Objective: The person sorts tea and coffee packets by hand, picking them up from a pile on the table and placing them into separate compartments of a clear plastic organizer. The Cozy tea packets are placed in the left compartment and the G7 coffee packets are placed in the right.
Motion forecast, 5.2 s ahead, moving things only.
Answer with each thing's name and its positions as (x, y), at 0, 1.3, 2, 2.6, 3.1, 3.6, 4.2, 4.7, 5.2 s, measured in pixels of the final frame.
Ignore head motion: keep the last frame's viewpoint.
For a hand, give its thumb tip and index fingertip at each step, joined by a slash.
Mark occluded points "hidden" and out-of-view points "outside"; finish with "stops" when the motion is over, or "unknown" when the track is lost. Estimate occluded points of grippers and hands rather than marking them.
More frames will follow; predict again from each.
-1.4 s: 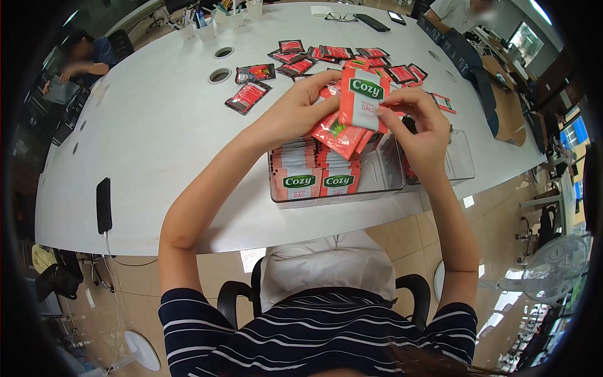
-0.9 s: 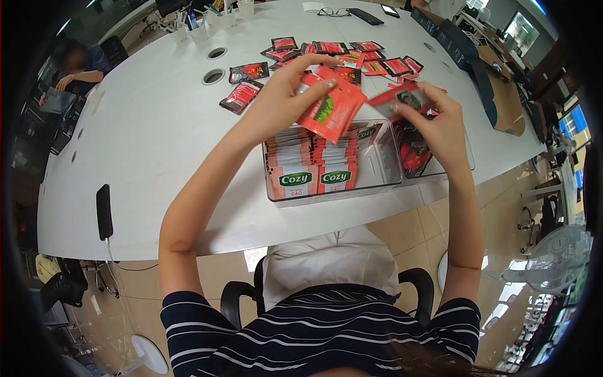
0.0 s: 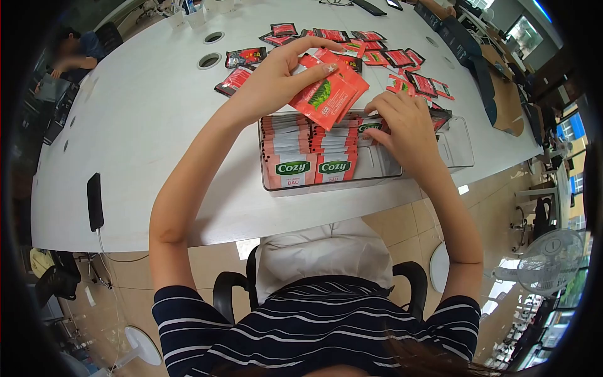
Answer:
small stack of red Cozy tea packets: (330, 92) (331, 103) (350, 89) (375, 118) (380, 126) (369, 139) (370, 126) (364, 123) (364, 123)
left hand: (332, 69)/(338, 52) (339, 80)/(343, 63) (357, 89)/(353, 62) (365, 132)/(372, 51) (343, 158)/(354, 107) (338, 152)/(342, 106) (360, 167)/(360, 110) (369, 172)/(361, 122) (364, 161)/(362, 119)
right hand: (371, 135)/(374, 114) (371, 114)/(374, 86) (372, 120)/(378, 101) (388, 118)/(379, 75) (393, 122)/(398, 111) (376, 138)/(379, 123) (379, 121)/(380, 93) (409, 114)/(414, 97) (481, 143)/(466, 126)

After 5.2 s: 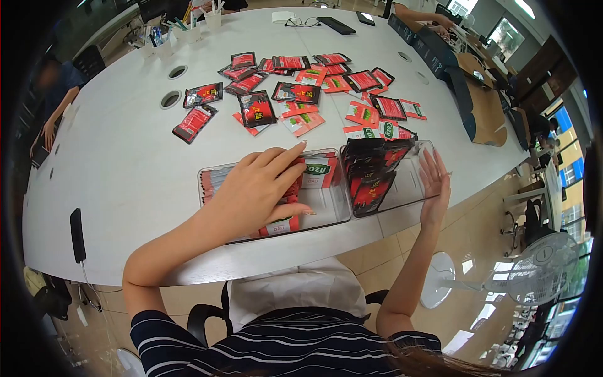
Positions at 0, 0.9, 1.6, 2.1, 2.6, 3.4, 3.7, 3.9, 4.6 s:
bunch of red Cozy tea packets: (366, 134) (366, 134) (363, 120) (376, 105) (401, 84) (394, 111) (427, 122) (374, 241) (325, 282)
left hand: (303, 213)/(300, 166) (331, 257)/(346, 236) (330, 253)/(345, 236) (329, 252)/(342, 237) (329, 253)/(341, 238) (332, 256)/(341, 236) (345, 293)/(368, 233) (308, 209)/(367, 234) (328, 247)/(349, 237)
right hand: (451, 171)/(435, 151) (450, 139)/(435, 130) (371, 135)/(357, 102) (384, 117)/(387, 101) (406, 93)/(406, 83) (407, 116)/(404, 106) (437, 129)/(439, 112) (400, 227)/(398, 202) (360, 235)/(365, 218)

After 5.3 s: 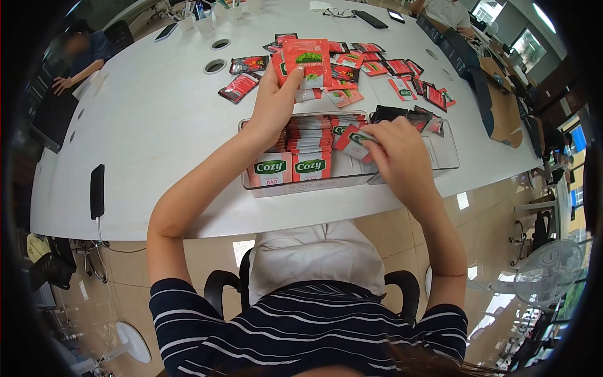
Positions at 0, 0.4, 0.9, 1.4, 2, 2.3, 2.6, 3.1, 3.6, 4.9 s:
bunch of red Cozy tea packets: (303, 65) (312, 67) (309, 90) (314, 94) (312, 73) (314, 70) (317, 69) (340, 87) (363, 128) (346, 142)
red Cozy tea packet: (356, 143) (344, 138) (348, 134) (348, 134) hidden hidden hidden hidden hidden hidden
red Cozy tea packet: hidden hidden (340, 83) (379, 115) (346, 146) (347, 139) (348, 137) (349, 137) hidden hidden
left hand: (303, 67)/(301, 63) (310, 72)/(308, 62) (326, 87)/(325, 81) (304, 67)/(317, 82) (310, 78)/(305, 66) (318, 81)/(310, 67) (317, 80)/(317, 68) (330, 97)/(333, 89) (334, 139)/(339, 103) outside/(221, 360)
right hand: (370, 145)/(369, 133) (357, 133)/(353, 111) (359, 115)/(347, 78) (376, 128)/(376, 106) (355, 145)/(355, 133) (361, 135)/(361, 121) (358, 137)/(359, 111) (370, 121)/(383, 83) (378, 123)/(382, 119) (362, 150)/(373, 135)

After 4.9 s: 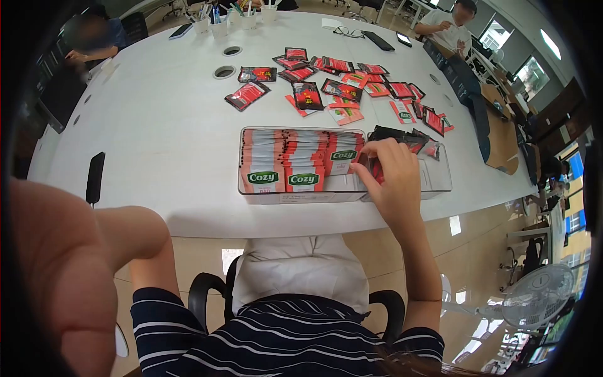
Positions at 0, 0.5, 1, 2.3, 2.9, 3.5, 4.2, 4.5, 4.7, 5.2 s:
black and red G7 coffee packet: (247, 95) (247, 95) (247, 95) (247, 95) (253, 94) (267, 72) (263, 89) (297, 65) (302, 72) (316, 91)
black and red G7 coffee packet: (257, 74) (257, 74) (257, 74) (257, 74) (257, 74) (271, 68) (267, 91) hidden hidden hidden
left hand: outside/(207, 339) outside outside (256, 107)/(261, 99) (249, 97)/(255, 79) (270, 77)/(265, 66) (252, 101)/(260, 76) (286, 79)/(297, 58) (312, 96)/(314, 77) (321, 111)/(319, 84)

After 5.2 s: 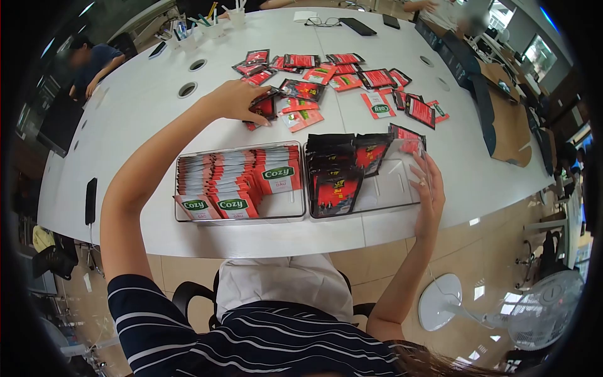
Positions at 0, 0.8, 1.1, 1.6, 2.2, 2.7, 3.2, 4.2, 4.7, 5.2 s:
black and red G7 coffee packet: (265, 98) (262, 101) (231, 54) (277, 130) hidden hidden hidden hidden (276, 173) (291, 174)
black and red G7 coffee packet: hidden hidden (230, 64) (241, 103) (265, 175) (290, 194) (291, 182) (290, 182) (304, 199) (356, 174)
black and red G7 coffee packet: (264, 109) (260, 104) (234, 74) (289, 173) (291, 226) (413, 166) (379, 158) (369, 157) hidden hidden
left hand: (267, 120)/(269, 88) (248, 111)/(266, 87) (228, 79)/(230, 66) (273, 176)/(298, 165) (267, 179)/(282, 163) (288, 196)/(305, 164) (288, 183)/(305, 159) (288, 182)/(304, 163) (297, 199)/(308, 179) (294, 193)/(303, 172)
right hand: (422, 182)/(427, 154) (425, 179)/(426, 156) (423, 180)/(426, 158) (332, 229)/(337, 201) (297, 230)/(291, 215) (419, 168)/(434, 144) (378, 176)/(385, 152) (368, 170)/(363, 135) (313, 207)/(328, 164) (370, 164)/(382, 158)

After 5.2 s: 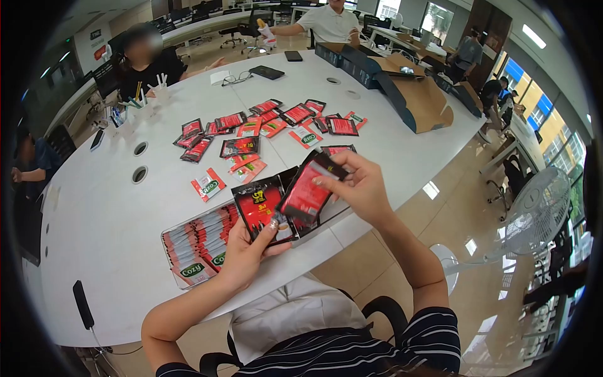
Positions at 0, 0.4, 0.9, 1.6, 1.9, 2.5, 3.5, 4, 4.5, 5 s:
black and red G7 coffee packet: (263, 211) (259, 209) (261, 210) (259, 207) (260, 208) (262, 208) (332, 194) (326, 193) (327, 193) (317, 181)
black and red G7 coffee packet: (311, 188) (340, 167) (357, 172) (341, 183) (321, 189) (315, 180) hidden hidden hidden hidden
left hand: (271, 224)/(271, 207) (263, 214)/(266, 193) (263, 215)/(269, 202) (273, 225)/(269, 199) (273, 226)/(269, 202) (276, 228)/(271, 200) (302, 267)/(312, 243) (297, 268)/(304, 255) (296, 271)/(298, 256) (294, 270)/(298, 258)
right hand: (317, 180)/(324, 172) (349, 160)/(354, 156) (384, 168)/(371, 168) (345, 176)/(344, 170) (324, 187)/(310, 155) (323, 186)/(305, 157) (340, 190)/(336, 174) (334, 206)/(318, 176) (333, 205)/(322, 177) (323, 194)/(300, 158)

